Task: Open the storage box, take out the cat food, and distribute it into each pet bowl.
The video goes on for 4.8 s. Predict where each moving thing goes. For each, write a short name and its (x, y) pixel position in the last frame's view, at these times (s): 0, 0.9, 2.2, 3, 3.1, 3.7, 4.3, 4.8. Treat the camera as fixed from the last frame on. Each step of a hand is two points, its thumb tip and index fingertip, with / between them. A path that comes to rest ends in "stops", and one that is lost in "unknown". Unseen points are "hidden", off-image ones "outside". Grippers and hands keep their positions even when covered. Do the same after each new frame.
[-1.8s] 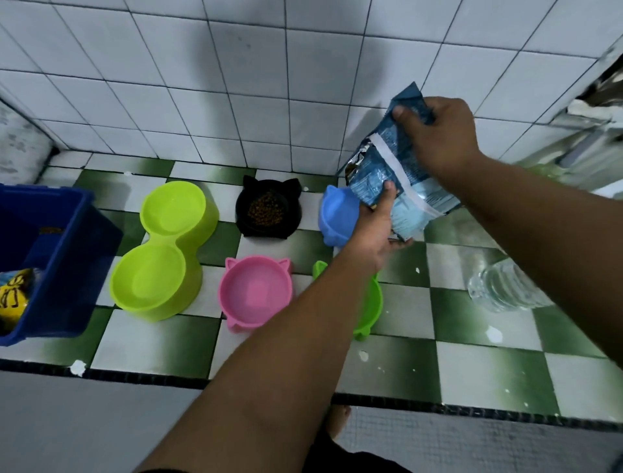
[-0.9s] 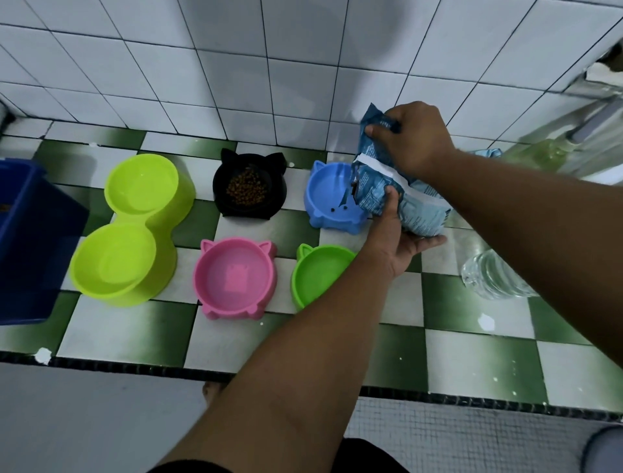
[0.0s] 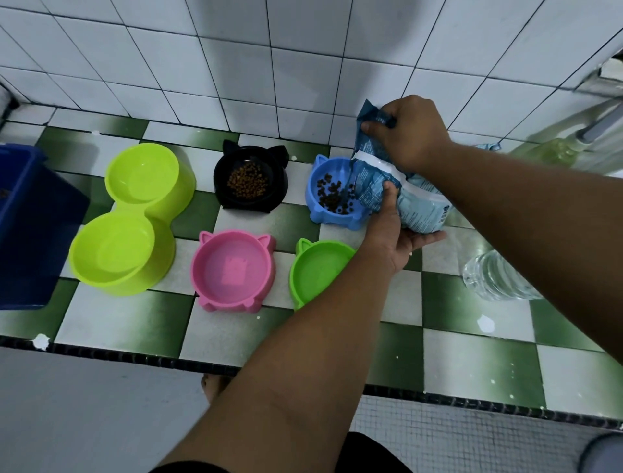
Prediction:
blue cat food bag: (399, 180) (405, 171) (314, 248) (276, 257) (273, 257) (273, 258) (279, 260) (280, 250)
left hand: (395, 182)/(417, 196) (396, 180)/(405, 197) (310, 256)/(336, 269) (270, 264)/(309, 267) (265, 266)/(308, 268) (264, 268)/(306, 269) (273, 268)/(311, 272) (271, 264)/(301, 270)
right hand: (366, 120)/(389, 141) (388, 109)/(397, 131) (271, 186)/(291, 201) (208, 205)/(245, 217) (203, 206)/(237, 215) (206, 209)/(239, 219) (218, 208)/(249, 226) (226, 196)/(254, 210)

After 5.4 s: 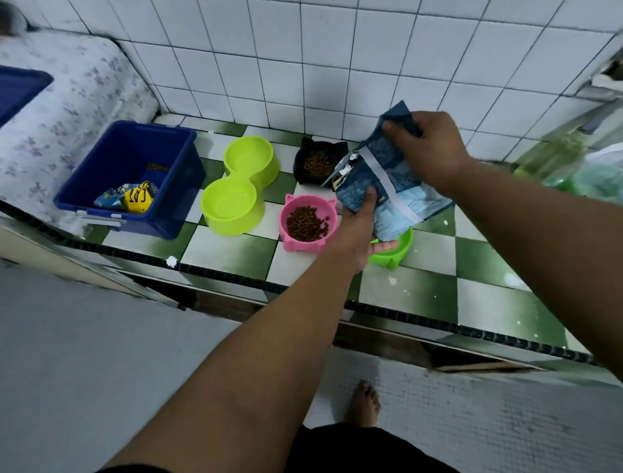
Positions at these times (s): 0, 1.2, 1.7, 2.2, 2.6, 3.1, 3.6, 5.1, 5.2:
blue cat food bag: (389, 178) (442, 224) (440, 219) (441, 219) (442, 220) (438, 220) (435, 221) (458, 200) (456, 198)
left hand: (374, 189)/(368, 199) (425, 225)/(453, 239) (442, 222)/(453, 240) (434, 221)/(458, 239) (426, 224)/(456, 239) (426, 223)/(453, 238) (424, 224)/(452, 238) (441, 207)/(422, 209) (439, 200)/(422, 202)
right hand: (383, 123)/(384, 137) (419, 173)/(431, 187) (413, 169)/(426, 182) (413, 170)/(425, 183) (414, 173)/(421, 184) (408, 174)/(415, 184) (404, 176)/(414, 187) (497, 150)/(488, 168) (501, 149)/(491, 168)

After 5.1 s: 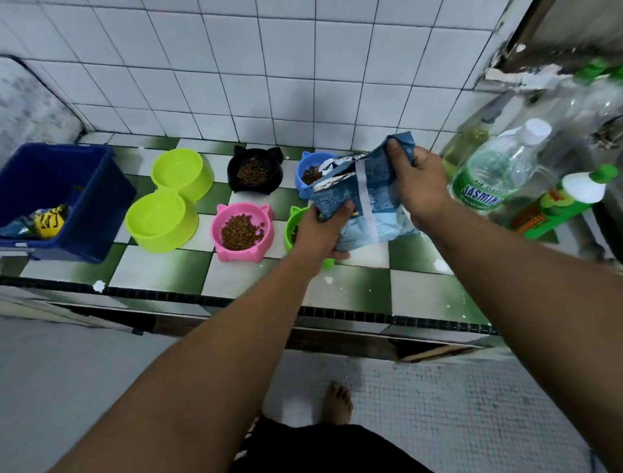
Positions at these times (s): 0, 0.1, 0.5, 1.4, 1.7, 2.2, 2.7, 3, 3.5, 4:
blue cat food bag: (365, 195) (361, 193) (346, 192) (316, 181) (273, 179) (225, 170) (147, 157) (130, 157) (29, 138) (55, 161)
left hand: (351, 203)/(340, 207) (347, 197)/(336, 200) (329, 194)/(318, 193) (299, 181)/(288, 182) (254, 181)/(253, 190) (196, 174)/(195, 180) (95, 157)/(103, 163) (71, 156)/(78, 161) outside (13, 156)/(23, 158)
right hand: (388, 144)/(382, 161) (391, 143)/(384, 161) (377, 141)/(369, 166) (341, 123)/(335, 145) (287, 119)/(287, 144) (216, 103)/(225, 131) (116, 88)/(119, 110) (95, 87)/(97, 110) outside (13, 127)/(15, 133)

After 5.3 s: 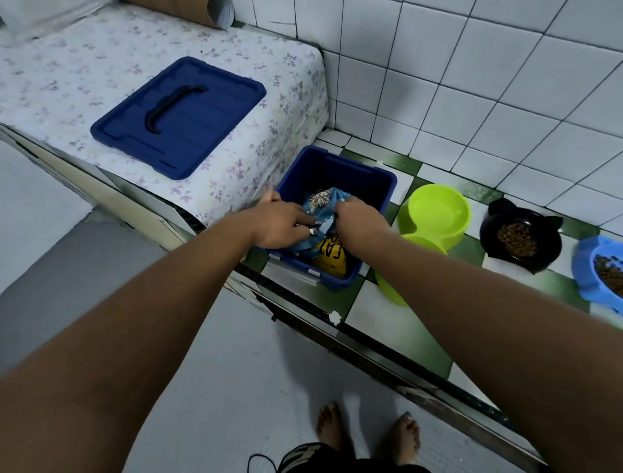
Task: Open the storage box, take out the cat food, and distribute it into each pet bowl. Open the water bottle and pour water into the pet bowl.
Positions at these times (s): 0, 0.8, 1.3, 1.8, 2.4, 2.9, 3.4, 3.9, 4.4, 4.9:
blue cat food bag: (321, 213) (344, 209) (319, 212) (319, 212) hidden hidden hidden hidden hidden hidden
left hand: (310, 227)/(318, 219) (353, 203)/(355, 192) (457, 222)/(457, 188) outside outside outside outside outside outside outside
right hand: (341, 218)/(337, 209) (354, 194)/(356, 190) (489, 213)/(496, 198) outside outside outside outside outside outside outside

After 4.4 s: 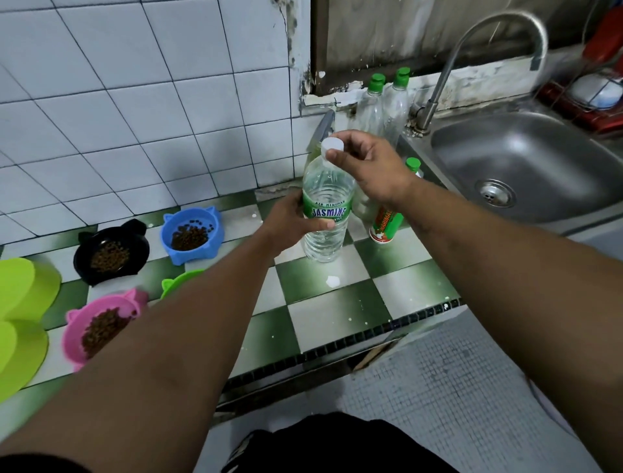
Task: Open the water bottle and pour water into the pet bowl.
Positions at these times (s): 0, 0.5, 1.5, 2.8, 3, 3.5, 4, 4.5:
white bottle cap: (332, 146) (332, 145) (332, 148) (338, 143) (357, 137) (357, 234) (349, 283) (347, 284)
left hand: (333, 226)/(324, 201) (350, 225)/(332, 194) (345, 230)/(332, 199) (346, 231)/(334, 198) (345, 230)/(334, 198) stops
right hand: (328, 155)/(327, 149) (319, 155)/(328, 146) (328, 155)/(324, 139) (334, 150)/(337, 138) (351, 146)/(354, 137) (350, 238)/(357, 231) (348, 285)/(352, 280) (336, 273)/(355, 261)

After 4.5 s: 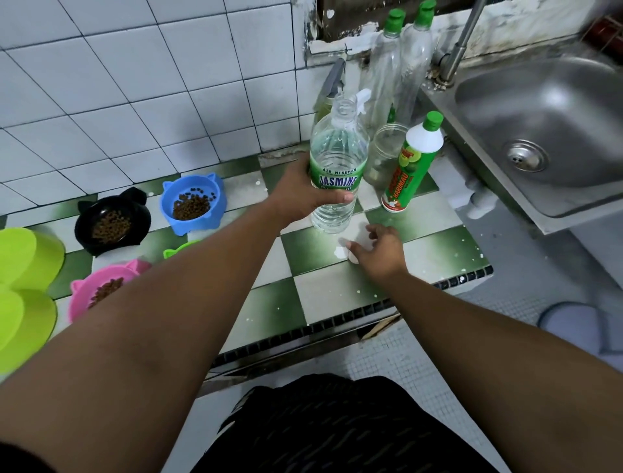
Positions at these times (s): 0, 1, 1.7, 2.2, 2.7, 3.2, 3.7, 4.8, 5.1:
clear Jasmine water bottle: (337, 171) (339, 166) (271, 151) (100, 154) (18, 165) (33, 184) (46, 202) (66, 213) (68, 214)
left hand: (351, 200)/(334, 163) (364, 176)/(330, 136) (294, 149)/(252, 133) (101, 151)/(71, 139) (21, 158)/outside (20, 179)/(17, 181) (25, 196)/(19, 198) (43, 210)/(55, 218) (42, 210)/(65, 220)
right hand: (345, 243)/(365, 231) (332, 214)/(350, 178) (274, 214)/(285, 175) (122, 228)/(149, 182) (74, 217)/(50, 174) (77, 220)/(73, 186) (102, 228)/(87, 180) (113, 229)/(85, 184) (114, 228)/(85, 182)

